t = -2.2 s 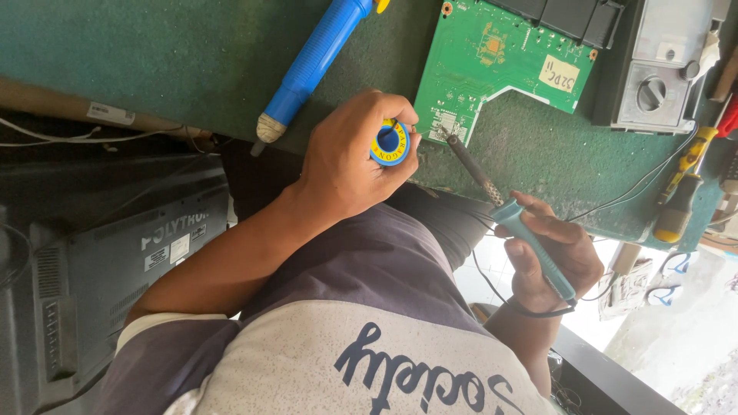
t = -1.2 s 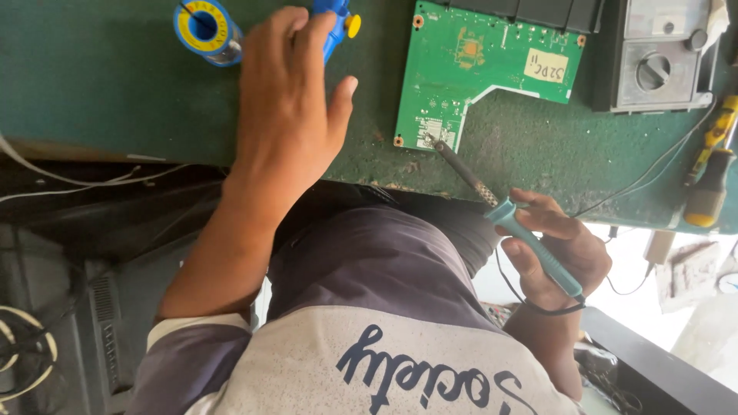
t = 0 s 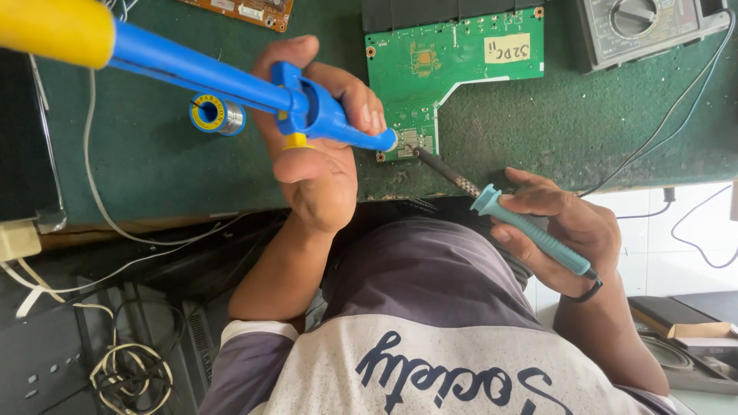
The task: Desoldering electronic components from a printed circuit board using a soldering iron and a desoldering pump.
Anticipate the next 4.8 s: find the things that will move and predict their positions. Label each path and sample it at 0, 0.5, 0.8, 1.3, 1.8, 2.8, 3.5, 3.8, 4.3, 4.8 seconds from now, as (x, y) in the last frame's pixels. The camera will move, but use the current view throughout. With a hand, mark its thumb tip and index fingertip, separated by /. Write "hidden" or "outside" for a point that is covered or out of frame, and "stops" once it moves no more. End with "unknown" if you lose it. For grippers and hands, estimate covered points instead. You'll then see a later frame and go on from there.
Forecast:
teal-handled soldering iron: (488, 201) (488, 202) (488, 203) (489, 202) (489, 202) (599, 204) (628, 191) (587, 189) (540, 194) (531, 208)
blue and yellow desoldering pump: (311, 110) (332, 106) (330, 106) (332, 104) (336, 102) (364, 194) (431, 252) (188, 98) (238, 73) (319, 98)
left hand: (284, 176)/(313, 53) (314, 165)/(341, 48) (311, 161)/(340, 45) (315, 145)/(342, 44) (317, 158)/(349, 47) (384, 253)/(365, 172) (455, 313)/(443, 233) (146, 77)/(196, 89) (190, 48)/(256, 39) (342, 113)/(306, 75)
right hand: (497, 234)/(510, 207) (498, 232)/(511, 209) (499, 231)/(510, 209) (500, 232)/(511, 208) (500, 232)/(510, 209) (641, 259)/(631, 211) (658, 227)/(651, 217) (625, 257)/(630, 203) (546, 257)/(571, 209) (544, 230)/(560, 210)

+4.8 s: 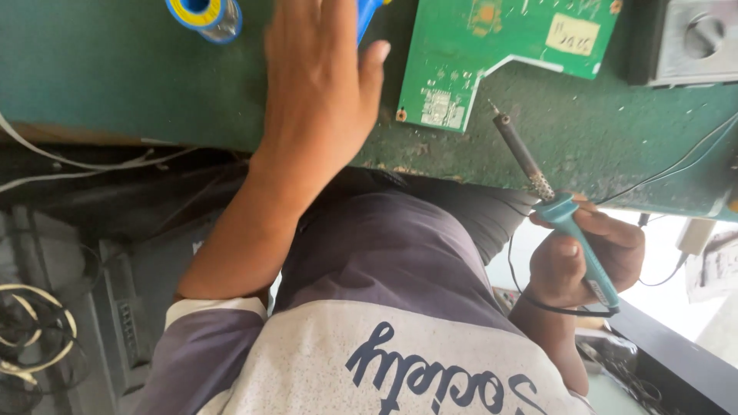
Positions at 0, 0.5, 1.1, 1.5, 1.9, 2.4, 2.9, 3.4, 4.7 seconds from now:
teal-handled soldering iron: (557, 210) (551, 204) (541, 210) (536, 222) (524, 209) (520, 205) (518, 203) (517, 204) (510, 204)
blue and yellow desoldering pump: (367, 14) (311, 60) stops
green L-shaped circuit board: (496, 31) (499, 52) (493, 56) (486, 57) (492, 55) (499, 34) stops
left hand: (380, 45)/outside (417, 130)/(415, 57) (414, 134)/(411, 49) (412, 132)/(414, 48) (414, 135)/(417, 63) (415, 130)/(414, 69) (414, 131)/(413, 74) (416, 131)/(414, 77) (418, 131)/(414, 81)
right hand: (570, 236)/(585, 218) (565, 232)/(579, 209) (554, 240)/(570, 225) (560, 237)/(533, 185) (540, 229)/(548, 222) (538, 225)/(546, 216) (535, 226)/(545, 219) (536, 226)/(544, 216) (526, 228)/(536, 217)

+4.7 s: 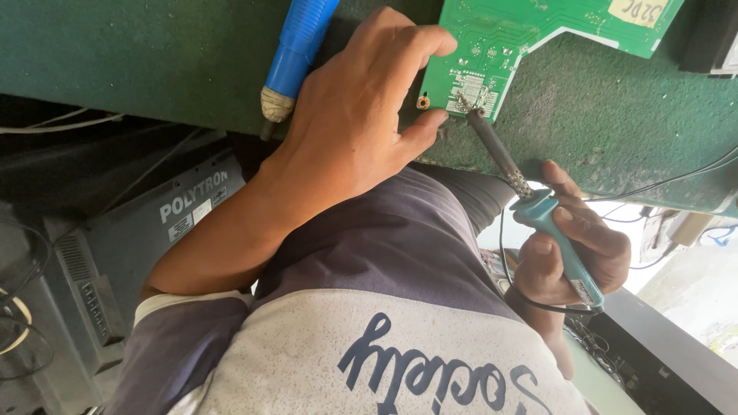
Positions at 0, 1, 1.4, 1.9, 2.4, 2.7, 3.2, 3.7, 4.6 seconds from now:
teal-handled soldering iron: (534, 209) (541, 208) (542, 205) (541, 207) (543, 208) (542, 208) (541, 208) (541, 210) (681, 256)
blue and yellow desoldering pump: (308, 23) outside outside outside (644, 18) (650, 31) (637, 80) (621, 90) (503, 198)
right hand: (551, 240)/(561, 226) (554, 236)/(567, 219) (546, 236)/(564, 219) (544, 237)/(562, 223) (545, 238)/(563, 224) (545, 239)/(564, 224) (543, 238)/(562, 224) (545, 240)/(562, 227) (712, 324)/(687, 265)

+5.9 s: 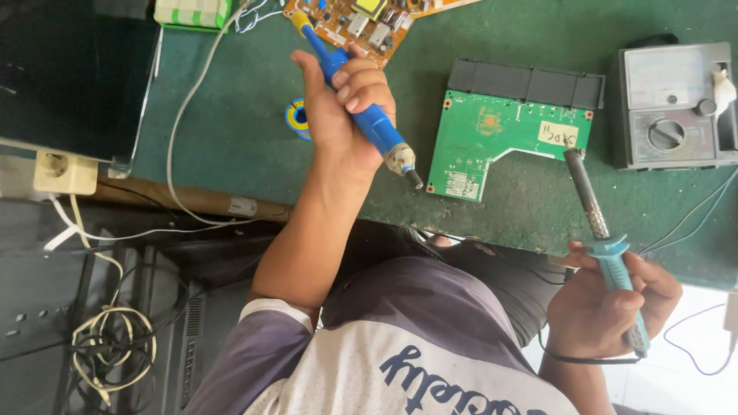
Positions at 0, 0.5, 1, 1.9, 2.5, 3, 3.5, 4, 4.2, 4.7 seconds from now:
teal-handled soldering iron: (607, 248) (556, 236) (541, 238) (521, 238) (571, 202) (551, 209) (560, 221) (584, 224) (633, 213) (647, 183)
blue and yellow desoldering pump: (341, 74) (404, 110) (418, 130) (431, 140) (400, 112) (404, 115) (392, 119) (400, 95) (391, 112) (384, 114)
left hand: (292, 53)/(350, 52) (351, 86)/(409, 96) (368, 102)/(417, 118) (381, 104)/(428, 124) (359, 75)/(403, 83) (363, 83)/(407, 90) (333, 101)/(394, 90) (395, 92)/(410, 79) (423, 123)/(394, 96) (406, 118)/(388, 108)
right hand: (630, 298)/(634, 262) (492, 273)/(530, 273) (495, 275)/(527, 277) (504, 272)/(511, 275) (502, 238)/(548, 242) (488, 249)/(534, 249) (489, 251)/(531, 253) (564, 292)/(560, 249) (612, 246)/(637, 223) (654, 223)/(666, 206)

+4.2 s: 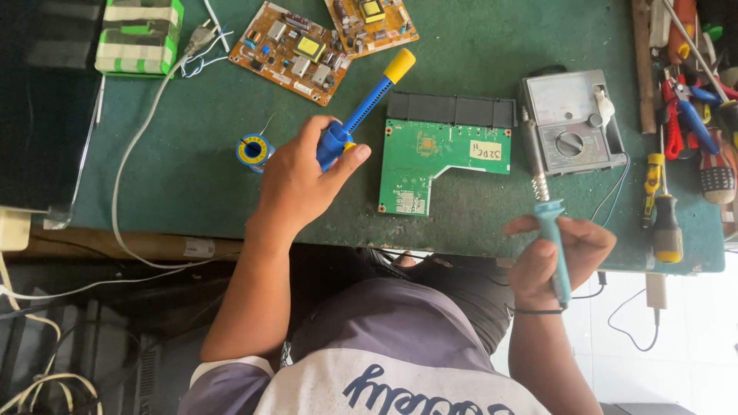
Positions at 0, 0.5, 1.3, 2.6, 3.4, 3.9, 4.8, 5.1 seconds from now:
teal-handled soldering iron: (548, 211) (554, 185) (554, 192) (583, 203) (576, 202) (577, 201) (587, 204) (583, 204)
blue and yellow desoldering pump: (333, 142) (328, 145) (315, 138) stops
green L-shaped circuit board: (439, 148) (439, 148) (439, 148) (425, 91) (428, 86) (430, 87) (443, 132) (431, 159)
left hand: (365, 150)/(337, 128) (349, 146)/(334, 139) (392, 219)/(397, 191) (360, 47)/(378, 27) (384, 55)/(383, 35) (392, 60)/(383, 33) (405, 156)/(415, 147) (374, 206)/(375, 197)
right hand: (535, 241)/(554, 220) (563, 217)/(573, 203) (570, 225)/(574, 207) (596, 257)/(606, 219) (593, 249)/(598, 217) (592, 247)/(598, 215) (610, 252)/(601, 216) (612, 251)/(604, 213)

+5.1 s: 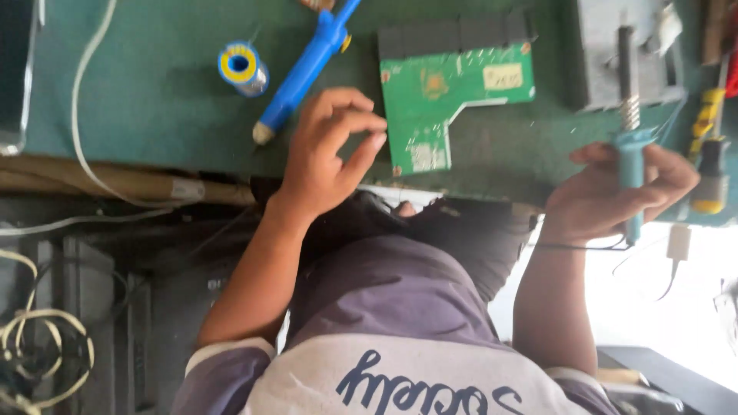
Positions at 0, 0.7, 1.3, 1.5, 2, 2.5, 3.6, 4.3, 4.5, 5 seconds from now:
teal-handled soldering iron: (631, 141) (613, 132) (493, 204) (509, 199) (573, 206) (507, 212) (498, 212) stops
blue and yellow solder wire spool: (243, 69) (240, 66) (406, 236) (418, 244) (369, 149) (370, 156) stops
left hand: (382, 135)/(383, 124) (263, 72)/(225, 28) (428, 223)/(427, 213) (438, 229)/(443, 220) (393, 128)/(379, 126) (384, 131)/(375, 131) (384, 130)/(376, 130) (387, 134)/(380, 132) (389, 135)/(380, 133) (385, 131)/(375, 131)
right hand: (661, 197)/(651, 153) (643, 178)/(637, 145) (454, 257)/(497, 225) (452, 246)/(506, 230) (568, 251)/(590, 222) (518, 232)/(529, 219) (510, 234)/(517, 219) stops

